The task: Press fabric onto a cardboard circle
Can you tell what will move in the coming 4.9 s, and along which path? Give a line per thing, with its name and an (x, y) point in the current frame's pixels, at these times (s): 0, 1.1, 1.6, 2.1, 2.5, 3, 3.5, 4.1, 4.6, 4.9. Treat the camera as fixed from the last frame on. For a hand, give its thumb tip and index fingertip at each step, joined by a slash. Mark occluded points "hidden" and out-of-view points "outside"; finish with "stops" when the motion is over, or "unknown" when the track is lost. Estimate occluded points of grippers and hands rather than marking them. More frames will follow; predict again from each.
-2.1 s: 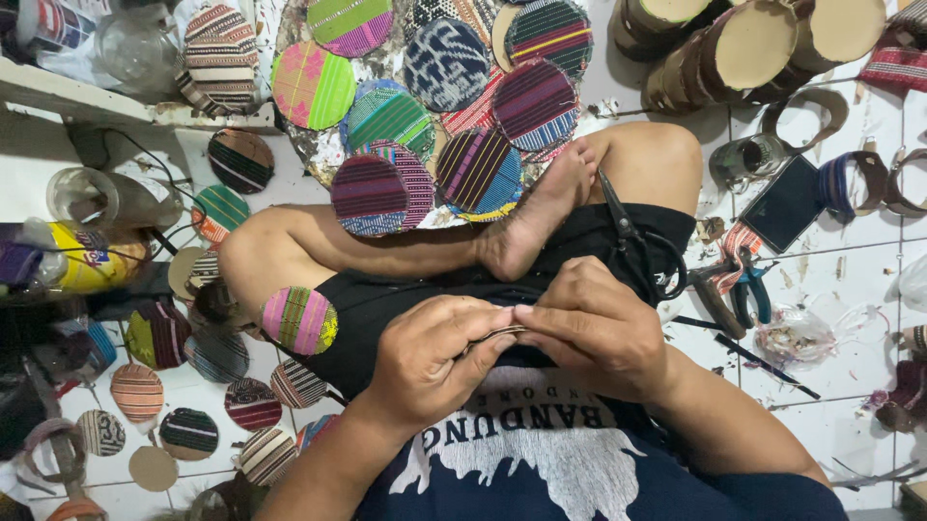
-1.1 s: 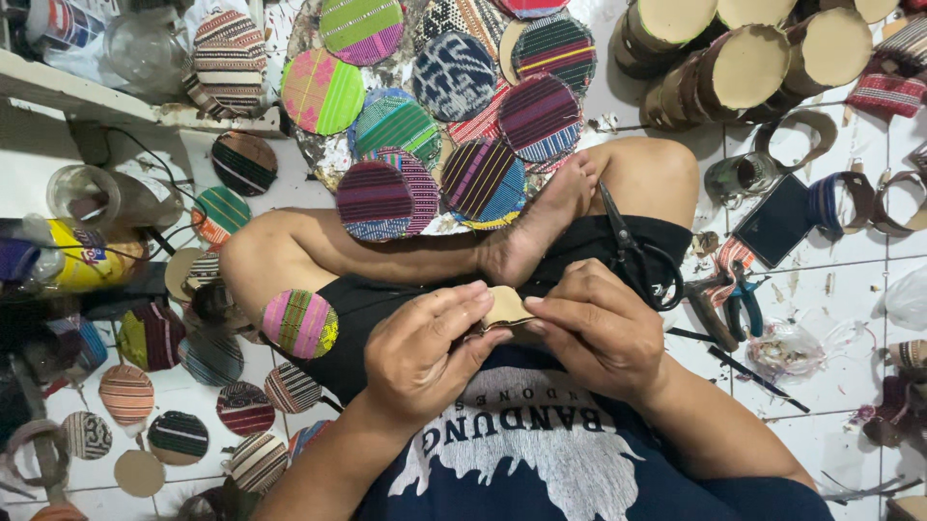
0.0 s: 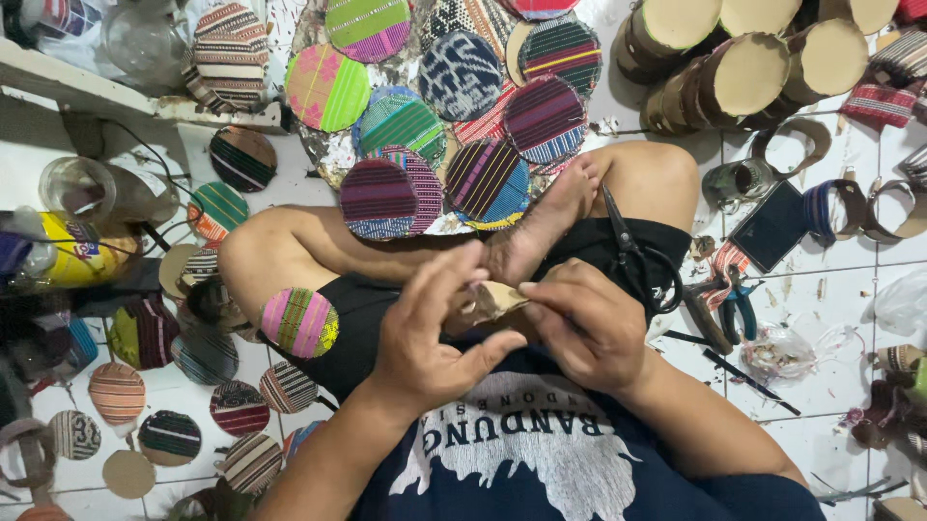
round cardboard box with pink-green fabric lining: (490, 304) (493, 291) (494, 280) (495, 279) (490, 283) (508, 276) (512, 289) (487, 287) (473, 283) (445, 281)
left hand: (522, 335)/(477, 252) (479, 248)/(472, 239) (492, 277)/(469, 208) (478, 245)/(460, 201) (483, 266)/(477, 248) (504, 290)/(505, 283) (518, 294)/(515, 286) (494, 286)/(481, 252) (491, 288)/(490, 283) (450, 291)/(446, 269)
right hand: (532, 307)/(519, 287) (514, 253)/(517, 237) (524, 243)/(516, 234) (516, 234)/(510, 220) (520, 252)/(512, 228) (522, 285)/(511, 275) (527, 296)/(516, 279) (517, 278)/(511, 265) (496, 289)/(486, 276) (491, 279)/(484, 266)

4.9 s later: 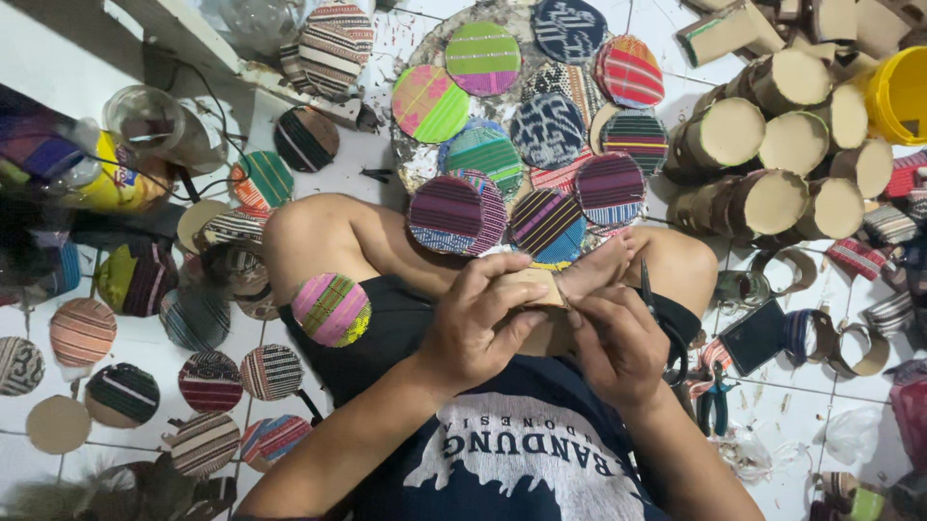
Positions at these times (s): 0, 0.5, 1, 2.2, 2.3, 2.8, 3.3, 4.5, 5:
round cardboard box with pink-green fabric lining: (533, 301) (549, 297) (519, 283) (379, 259) (338, 247) (279, 221) (221, 252) (214, 259) (249, 248)
black-handled scissors: (652, 318) (652, 318) (661, 287) (537, 191) (524, 190) (541, 181) (556, 123) stops
worn round board with fabric discs: (524, 137) (524, 137) (524, 137) (524, 137) (524, 137) (524, 137) (503, 128) (525, 111) (557, 55)
purple and blue striped fabric disc: (491, 210) (491, 210) (491, 210) (491, 210) (491, 210) (477, 207) (464, 205) (494, 158) (452, 95)
left hand: (539, 311)/(545, 290) (544, 355)/(506, 252) (482, 275)/(519, 242) (286, 194)/(365, 165) (250, 169)/(326, 142) (191, 157)/(243, 128) (164, 205)/(202, 181) (169, 259)/(207, 229) (209, 240)/(242, 223)
right hand: (573, 310)/(571, 297) (597, 319)/(601, 296) (627, 329)/(648, 301) (528, 202)/(543, 180) (505, 201)/(531, 183) (507, 199)/(537, 172) (449, 254)/(464, 199) (442, 204)/(419, 161) (390, 151)/(392, 106)

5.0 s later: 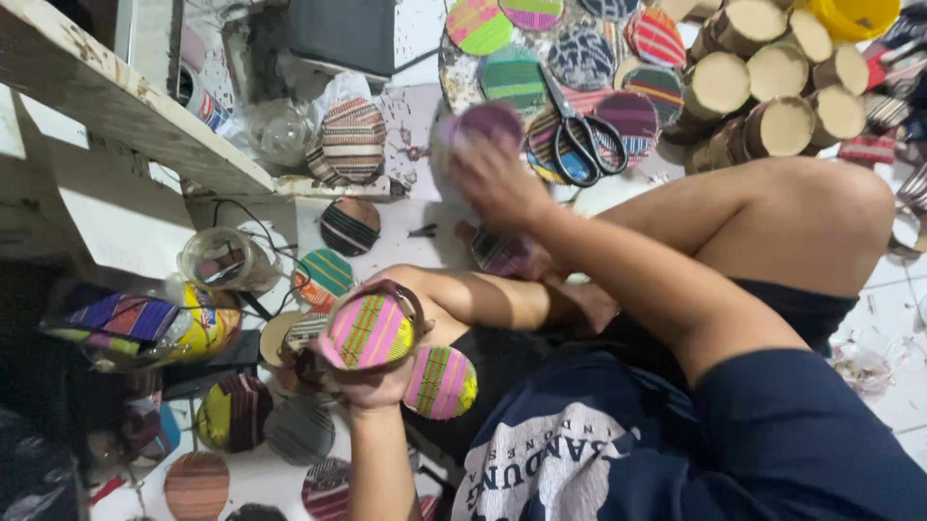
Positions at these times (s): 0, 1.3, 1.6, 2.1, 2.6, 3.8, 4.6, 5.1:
round cardboard box with pink-green fabric lining: (372, 329) (397, 369) (398, 363) (385, 371) (380, 348) (382, 315) (452, 286) hidden
worn round board with fabric discs: (562, 65) (562, 65) (562, 65) (562, 65) (562, 65) (564, 78) (538, 157) (538, 157)
dark purple striped fabric disc: (500, 250) (500, 250) (500, 250) (498, 192) (444, 179) (491, 226) stops
purple and blue striped fabric disc: (482, 135) (316, 258) (326, 264) stops
purple multicolour woven fabric disc: hidden hidden (397, 188) (509, 197) (448, 179) (513, 223) stops
round cardboard box with green edge: hidden hidden hidden hidden hidden hidden (703, 20) (645, 43)
left hand: (333, 335)/(362, 307) (289, 357)/(349, 318) (338, 315)/(377, 307) (398, 326)/(410, 320) (372, 307)/(403, 303) (343, 326)/(377, 284) (429, 271)/(460, 225) unknown
right hand: (447, 201)/(438, 162) (317, 250)/(306, 246) (416, 181)/(415, 175) (514, 188)/(532, 187) (458, 199)/(451, 165) (526, 171)/(521, 183) (614, 306)/(599, 307) (628, 77)/(629, 77)

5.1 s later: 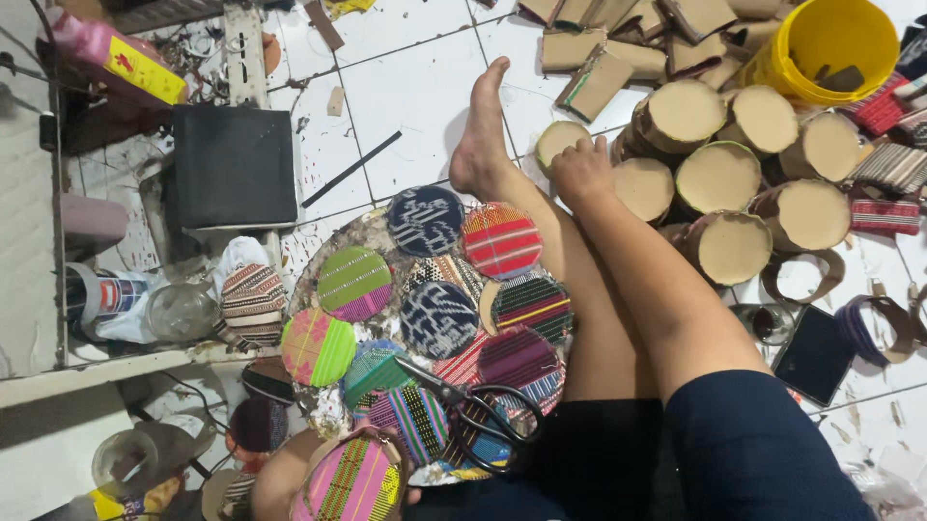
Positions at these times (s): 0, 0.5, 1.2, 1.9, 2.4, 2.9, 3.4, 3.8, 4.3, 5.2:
round cardboard box with pink-green fabric lining: hidden hidden (434, 503) (446, 428) (450, 422) (450, 422) (450, 422) (453, 414) (450, 404) (461, 425)
pink and green striped fabric disc: outside outside outside outside outside outside (574, 449) (558, 450) (556, 444) (570, 440)
round cardboard box with green edge: (562, 146) (592, 129) hidden hidden hidden hidden hidden hidden hidden hidden
right hand: (558, 172)/(561, 170) (602, 161)/(607, 157) (527, 460)/(512, 420) (487, 419)/(487, 399) (557, 427)/(563, 434) outside/(474, 499) (588, 456)/(585, 438) (580, 456)/(576, 427) (597, 482)/(577, 426) (586, 483)/(585, 454)

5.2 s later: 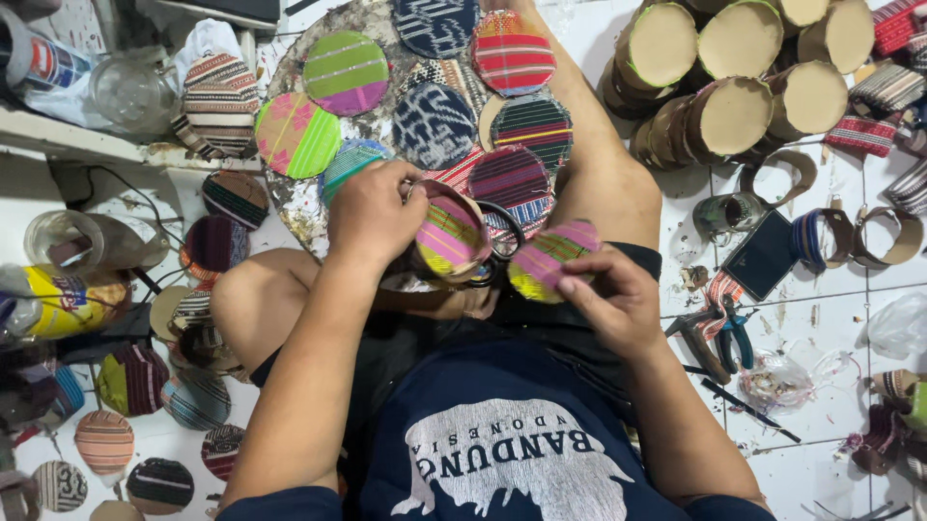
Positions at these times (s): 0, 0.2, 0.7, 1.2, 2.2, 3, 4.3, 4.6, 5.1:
round cardboard box with pink-green fabric lining: (449, 232) (447, 232) (441, 243) (422, 241) (410, 295) (433, 280) (404, 214) (402, 214) (410, 213)
pink and green striped fabric disc: (553, 260) (561, 237) (524, 249) (512, 269) (432, 307) (428, 262) (394, 212) (392, 211) (401, 210)
left hand: (423, 191)/(420, 181) (406, 207)/(402, 201) (408, 231)/(393, 214) (390, 230)/(372, 219) (405, 323)/(393, 284) (415, 293)/(406, 278) (411, 213)/(405, 203) (411, 210)/(404, 200) (420, 207)/(407, 205)
right hand: (566, 288)/(571, 262) (569, 263)/(608, 207) (545, 259)/(553, 243) (543, 272)/(551, 249) (436, 312)/(441, 306) (459, 279)/(452, 270) (428, 203)/(431, 192) (424, 202)/(431, 195) (428, 198)/(442, 197)

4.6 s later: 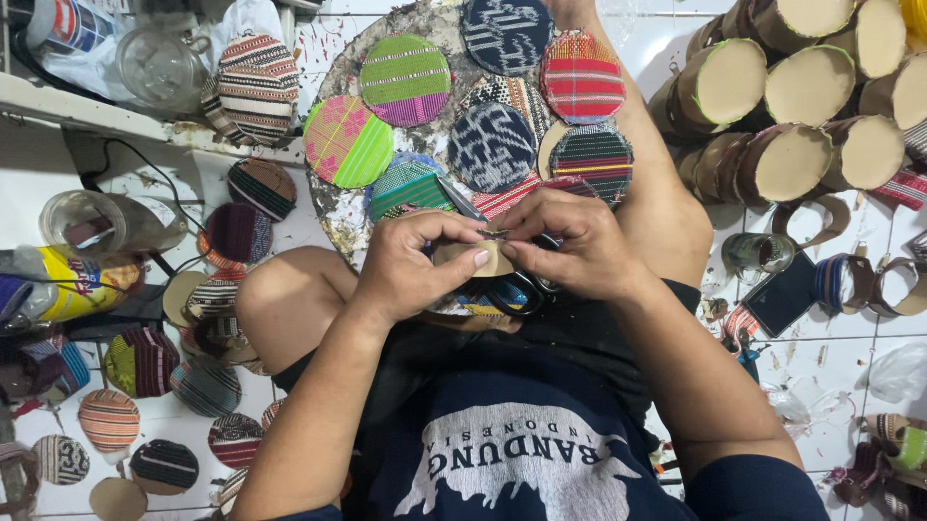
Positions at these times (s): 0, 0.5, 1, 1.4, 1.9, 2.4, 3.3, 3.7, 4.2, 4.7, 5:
round cardboard box with pink-green fabric lining: (475, 258) (481, 255) (480, 254) (479, 257) (484, 275) (485, 270) (484, 289) (489, 290) (492, 297) stops
pink and green striped fabric disc: (472, 262) (478, 259) (477, 260) (476, 263) (484, 280) (486, 261) (484, 293) (490, 296) stops
left hand: (485, 255)/(477, 243) (490, 249)/(477, 246) (491, 251)/(476, 251) (489, 255)/(471, 233) (484, 268)/(463, 269) (489, 297)/(476, 308) (448, 281)/(434, 256) (442, 271)/(443, 258) (473, 276)/(465, 272) (474, 270)/(472, 264) (474, 265)/(474, 261)
right hand: (500, 248)/(507, 242) (502, 243)/(515, 243) (497, 247)/(514, 250) (498, 253)/(514, 255) (493, 272)/(504, 269) (499, 303)/(502, 293) (506, 278)/(502, 266) (521, 286)/(513, 277) (519, 277)/(510, 263) (509, 279)/(512, 272) (513, 271)/(518, 264)

